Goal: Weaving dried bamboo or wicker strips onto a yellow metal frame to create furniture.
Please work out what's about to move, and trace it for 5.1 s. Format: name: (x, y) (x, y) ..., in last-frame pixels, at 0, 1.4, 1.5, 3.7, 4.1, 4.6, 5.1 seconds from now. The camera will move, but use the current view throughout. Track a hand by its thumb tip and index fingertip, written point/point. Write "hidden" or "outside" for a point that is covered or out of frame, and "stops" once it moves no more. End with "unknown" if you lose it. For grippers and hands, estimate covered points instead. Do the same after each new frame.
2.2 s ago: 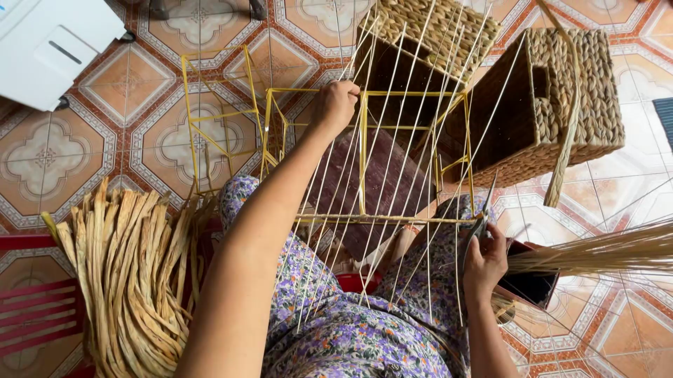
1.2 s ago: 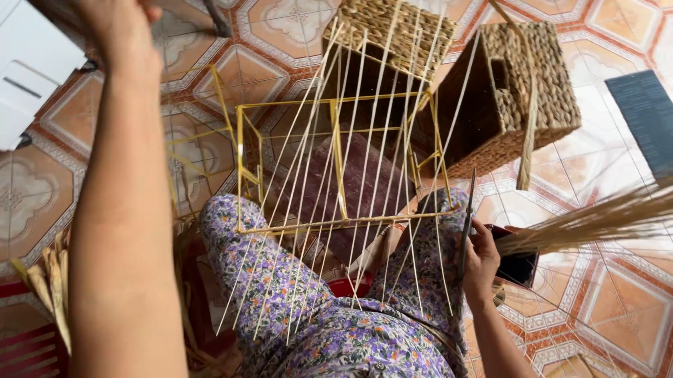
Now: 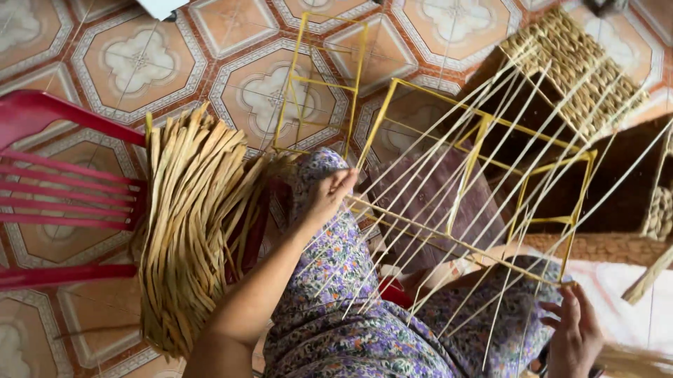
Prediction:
yellow metal frame strung with thin sticks: (468, 184) (467, 195) (474, 194) outside outside outside outside
bare yellow metal frame: (321, 89) (349, 78) (361, 63) (418, 109) (425, 112) (434, 112) (444, 143)
left hand: (349, 177)/(353, 171) (322, 93)/(325, 92) (321, 79)/(324, 75) (331, 173)/(339, 164) (347, 175)/(350, 165) (356, 160)/(365, 151) (355, 180)/(359, 170)
right hand: (575, 298)/(572, 285) (566, 286)/(551, 290) (574, 289)/(560, 294) outside outside unknown

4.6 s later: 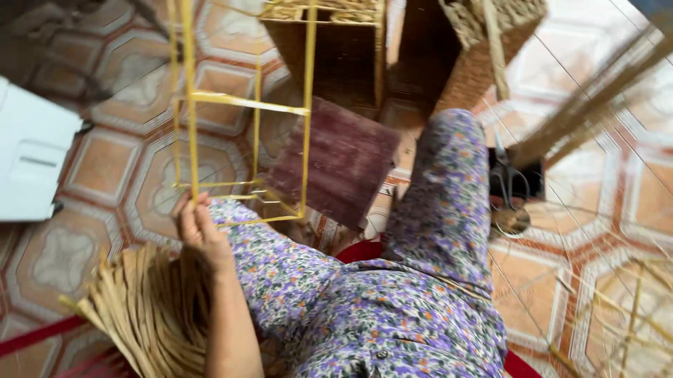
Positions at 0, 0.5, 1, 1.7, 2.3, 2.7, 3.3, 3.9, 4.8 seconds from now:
bare yellow metal frame: (244, 116) (259, 133) (278, 130) (311, 136) (330, 117) (334, 115) (340, 109) (313, 145) (303, 150)
maroon wooden stool: (334, 163) (334, 163) (334, 163) (334, 163) (334, 163) (322, 162) (317, 164) (307, 169) (307, 165)
left hand: (198, 206)/(199, 193) (208, 221)/(203, 212) (238, 241)/(235, 233) (168, 219)/(163, 208) (218, 200)/(216, 193) (278, 191)/(287, 198) (277, 189)/(282, 188) (222, 214)/(237, 209) (219, 261)/(242, 242)

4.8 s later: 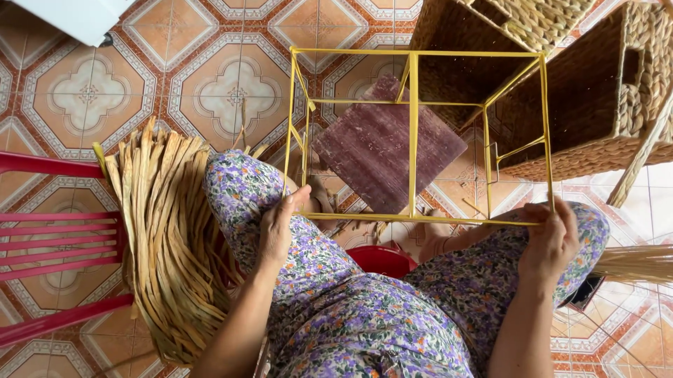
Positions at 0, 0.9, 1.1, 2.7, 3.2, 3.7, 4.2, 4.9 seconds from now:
bare yellow metal frame: (414, 136) (408, 136) (409, 139) (424, 127) (420, 130) (415, 133) stops
dried flat weaving strip: hidden hidden hidden (136, 191) (75, 201) (113, 154) (407, 227) (411, 218)
left hand: (283, 195)/(305, 187) (290, 202)/(275, 177) (291, 204)/(276, 176) (139, 203)/(145, 203) (57, 188)/(76, 178) (105, 145)/(133, 145) (360, 251)/(369, 249) (403, 237)/(399, 222)
right hand: (557, 216)/(547, 198) (543, 222)/(546, 189) (545, 223)/(550, 191) (552, 216)/(551, 200) unknown

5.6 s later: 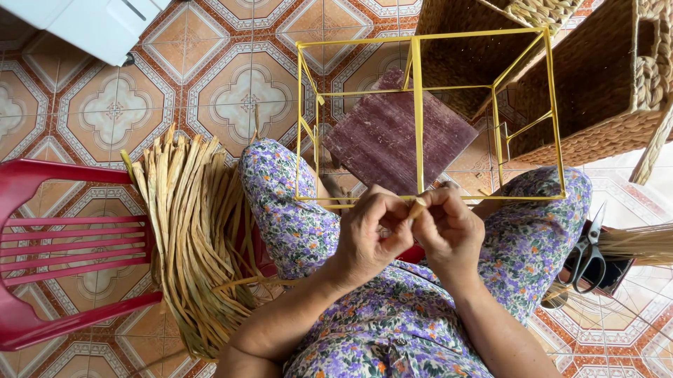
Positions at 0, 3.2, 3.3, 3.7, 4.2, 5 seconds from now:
bare yellow metal frame: (421, 121) (421, 121) (421, 121) (421, 121) (421, 121) (422, 107)
dried flat weaving strip: (416, 210) hidden hidden (415, 241) (344, 203) (324, 210)
left hand: (411, 215)/(403, 211) (114, 168)/(98, 155) (169, 157)/(160, 145) (317, 217)/(319, 207) (289, 194)/(292, 183) (296, 200)/(296, 202)

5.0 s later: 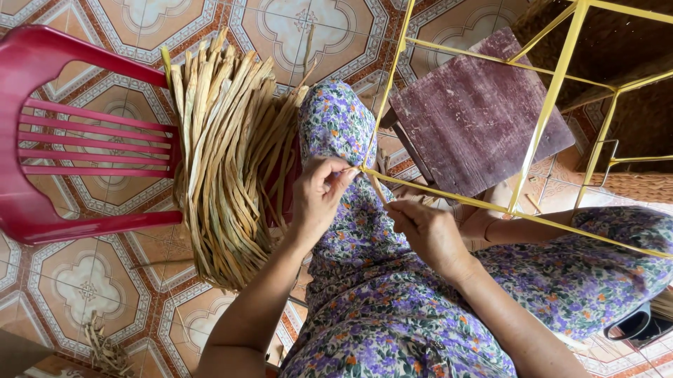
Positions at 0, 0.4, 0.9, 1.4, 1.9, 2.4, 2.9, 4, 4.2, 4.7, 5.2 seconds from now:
bare yellow metal frame: (547, 110) (552, 116) (558, 121) (554, 120) (553, 123) (552, 123) (551, 121) (569, 121) (578, 121) (561, 123) (555, 130)
dried flat weaving strip: (381, 194) (365, 203) (438, 175) (480, 53) (495, 116) (433, 197) (391, 219) (468, 110) (471, 138) (398, 104) (467, 82)
left hand: (352, 174)/(349, 175) (362, 178)/(362, 172) (371, 181)/(369, 174) (373, 172)/(370, 162) (373, 181)/(374, 168) (364, 177)/(372, 177) (368, 177)/(382, 173) (382, 157)/(377, 155) (374, 167)/(374, 158) (361, 161)/(353, 162) (361, 160)/(351, 161)
right hand: (394, 217)/(393, 204) (363, 246)/(364, 230) (430, 140)/(405, 143) (641, 40)/(553, 17) outside/(565, 76) (402, 219)/(398, 209) (398, 245)/(402, 234) (453, 161)/(441, 153) (406, 144)/(400, 128) (449, 37)/(461, 48) outside

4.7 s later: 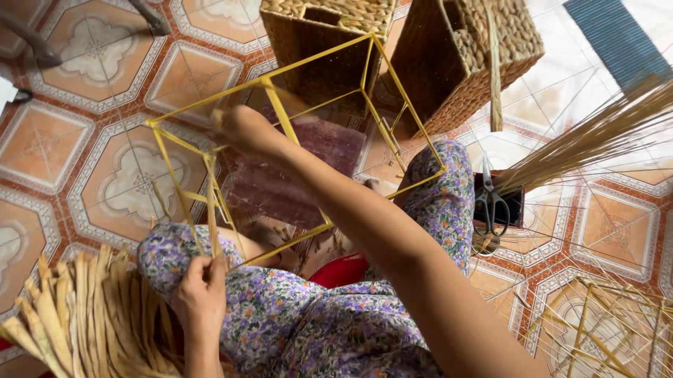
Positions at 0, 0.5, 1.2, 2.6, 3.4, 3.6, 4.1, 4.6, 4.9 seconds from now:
black-handled scissors: (489, 200) (489, 200) (486, 191) (470, 53) stops
dried flat weaving strip: (213, 200) (253, 149) (255, 152) (251, 143) (257, 158) (252, 157) (250, 160) (249, 167) (250, 174)
dark red box holding thin sticks: (498, 203) (498, 203) (498, 203) (502, 191) (505, 210) (506, 211) (506, 215) (510, 223) (509, 223)
right hand: (209, 135)/(228, 133) (547, 176)/(546, 170) (485, 210)/(499, 186) (479, 152)/(480, 157) (480, 175)/(477, 186) (473, 188)/(475, 197) (492, 233)/(495, 228) (500, 237)/(495, 234) (495, 227)/(499, 227)

